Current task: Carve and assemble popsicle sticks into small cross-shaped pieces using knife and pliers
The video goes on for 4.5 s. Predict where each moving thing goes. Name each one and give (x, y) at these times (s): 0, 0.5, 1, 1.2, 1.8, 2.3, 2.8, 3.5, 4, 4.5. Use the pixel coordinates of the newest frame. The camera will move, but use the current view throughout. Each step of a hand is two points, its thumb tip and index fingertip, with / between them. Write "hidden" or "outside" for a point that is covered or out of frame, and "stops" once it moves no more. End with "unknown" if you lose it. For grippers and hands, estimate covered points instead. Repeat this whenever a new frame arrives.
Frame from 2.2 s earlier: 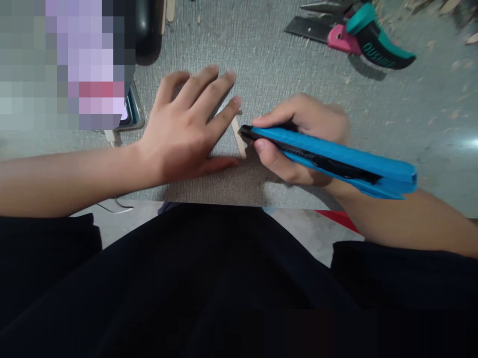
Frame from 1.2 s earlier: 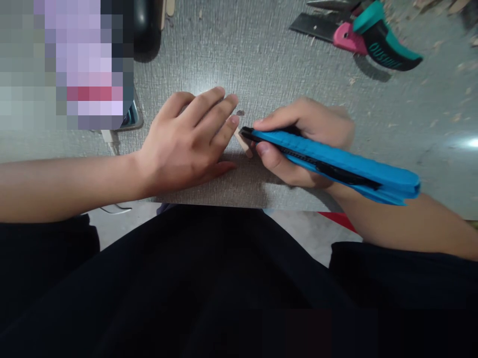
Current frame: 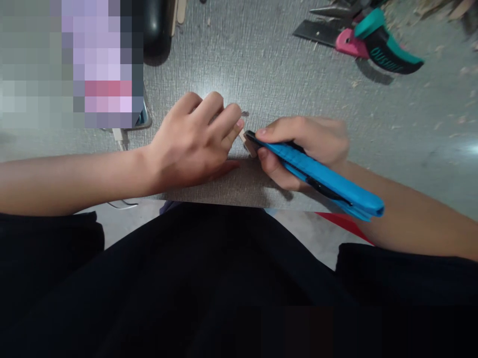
blue utility knife: (314, 174) (313, 177) (313, 180) (314, 179) (320, 181) (324, 180) (327, 160) (323, 154) (336, 169) (336, 168)
wooden popsicle stick: (245, 139) (245, 139) (246, 138) (246, 139) (247, 138) (247, 138) (244, 127) (243, 143) (243, 145) (243, 147)
left hand: (244, 158)/(246, 124) (243, 159)/(239, 127) (243, 156)/(236, 128) (245, 159)/(242, 127) (239, 159)/(234, 128) (240, 163)/(241, 125) (242, 156)/(231, 119) (235, 159)/(218, 161) (235, 155)/(258, 123) (232, 159)/(258, 126)
right hand: (255, 156)/(249, 152) (259, 155)/(251, 152) (261, 156)/(252, 156) (261, 154)/(250, 152) (263, 158)/(248, 157) (266, 154)/(256, 155) (264, 148)/(256, 133) (261, 146)/(261, 122) (264, 157)/(258, 147) (262, 158)/(253, 155)

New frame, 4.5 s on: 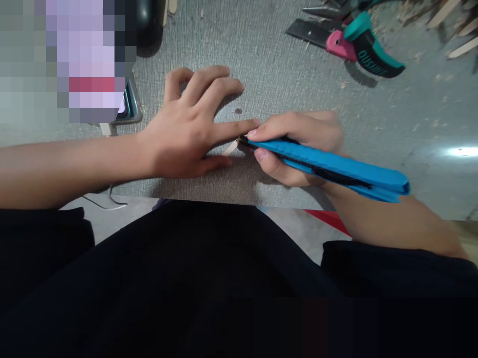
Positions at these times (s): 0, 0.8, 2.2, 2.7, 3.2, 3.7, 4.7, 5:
blue utility knife: (323, 166) (323, 165) (326, 167) (330, 166) (349, 162) (338, 160) (354, 135) (349, 137)
wooden popsicle stick: (235, 145) (233, 148) (233, 151) (232, 151) (236, 149) (234, 150) (228, 135) (228, 152)
left hand: (225, 156)/(251, 124) (223, 163)/(264, 124) (220, 167)/(256, 125) (217, 168)/(257, 126) (221, 167)/(260, 124) (222, 168)/(253, 121) (226, 182)/(223, 161) (223, 142)/(230, 140)
right hand: (254, 156)/(245, 152) (257, 156)/(245, 153) (258, 156)/(245, 155) (258, 155)/(249, 157) (263, 151)/(257, 145) (255, 153)/(251, 142) (270, 123)/(274, 106) (266, 128)/(272, 111)

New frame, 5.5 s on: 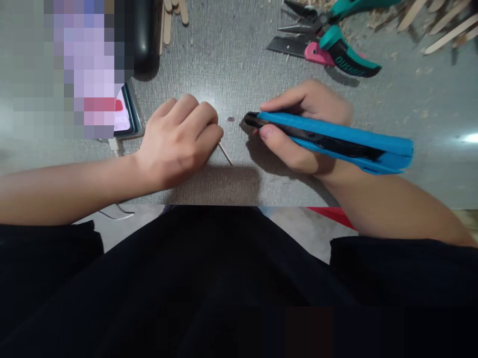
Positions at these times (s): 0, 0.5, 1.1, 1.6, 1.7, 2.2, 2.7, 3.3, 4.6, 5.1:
blue utility knife: (328, 139) (330, 141) (309, 143) (311, 142) (311, 137) (303, 134) (298, 136) (300, 137) (299, 146) (301, 149)
wooden popsicle stick: (223, 150) (216, 145) (232, 115) (230, 123) (231, 124) (232, 127) stops
left hand: (214, 134)/(205, 139) (217, 186)/(222, 163) (223, 194)/(245, 135) (222, 192)/(247, 138) (222, 193)/(248, 139) (224, 194)/(249, 144) (224, 190)/(248, 141) (226, 190)/(247, 144) (222, 193)/(256, 131) (224, 194)/(252, 137)
right hand: (259, 135)/(257, 120) (259, 137)/(257, 118) (247, 137)/(246, 125) (250, 139)/(242, 124) (248, 136)/(244, 118) (242, 132)/(241, 118) (242, 134)/(232, 120) (241, 130)/(234, 123) (245, 134)/(235, 130) (250, 135)/(239, 127)

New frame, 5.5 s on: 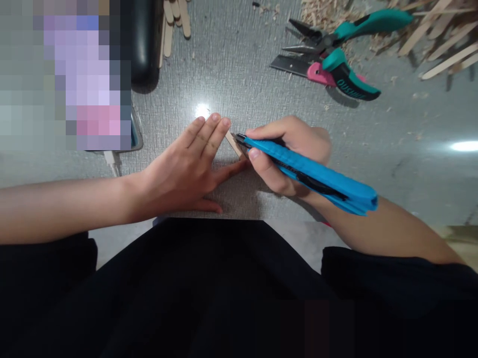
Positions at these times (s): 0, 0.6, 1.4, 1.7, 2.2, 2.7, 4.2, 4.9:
blue utility knife: (306, 172) (302, 172) (293, 169) (293, 170) (291, 171) (290, 172) (284, 178) (282, 181)
right hand: (248, 154)/(242, 145) (246, 153)/(240, 145) (238, 154)/(232, 134) (237, 155)/(232, 138) (238, 155)/(232, 140) (238, 156)/(233, 141) (238, 156)/(229, 150) (241, 158)/(237, 159)

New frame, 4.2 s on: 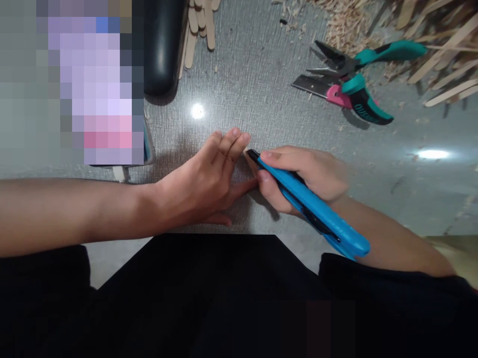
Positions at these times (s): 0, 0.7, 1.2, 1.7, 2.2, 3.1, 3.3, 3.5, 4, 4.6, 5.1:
blue utility knife: (308, 203) (303, 204) (303, 207) (309, 202) (318, 197) (311, 198) (310, 198) (306, 203) stops
right hand: (255, 173)/(248, 168) (257, 175)/(253, 177) (258, 177)/(257, 183) (259, 177)/(260, 179) (261, 174)/(258, 158) (257, 173)/(259, 159) (257, 172)/(259, 160) (257, 172)/(253, 168) (259, 173)/(250, 171) (260, 174)/(251, 173) (262, 175)/(255, 175)

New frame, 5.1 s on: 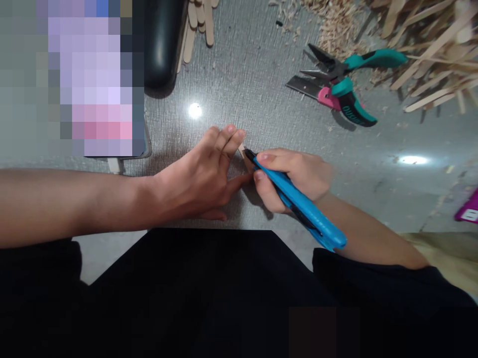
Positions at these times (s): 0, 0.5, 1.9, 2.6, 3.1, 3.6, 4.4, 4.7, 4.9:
blue utility knife: (295, 199) (296, 200) (306, 198) (303, 197) (331, 183) (373, 187) (409, 155) (343, 154) (298, 157)
wooden popsicle stick: (246, 156) (245, 155) (240, 151) (242, 159) (244, 166) (234, 175) (236, 163) (235, 159) (236, 159)
left hand: (224, 204)/(251, 164) (226, 204)/(250, 163) (221, 210)/(250, 166) (226, 162)/(210, 172) (231, 192)/(231, 177) (224, 164)/(214, 159) (219, 165)/(215, 160) (218, 164)/(211, 163) (221, 161)/(208, 167)
right hand: (257, 170)/(250, 170) (256, 173)/(248, 171) (256, 175)/(257, 161) (258, 169)/(257, 158) (271, 163)/(279, 148) (306, 152)/(311, 125) (291, 156)/(338, 91) (349, 158)/(321, 120) (279, 181)/(274, 156)

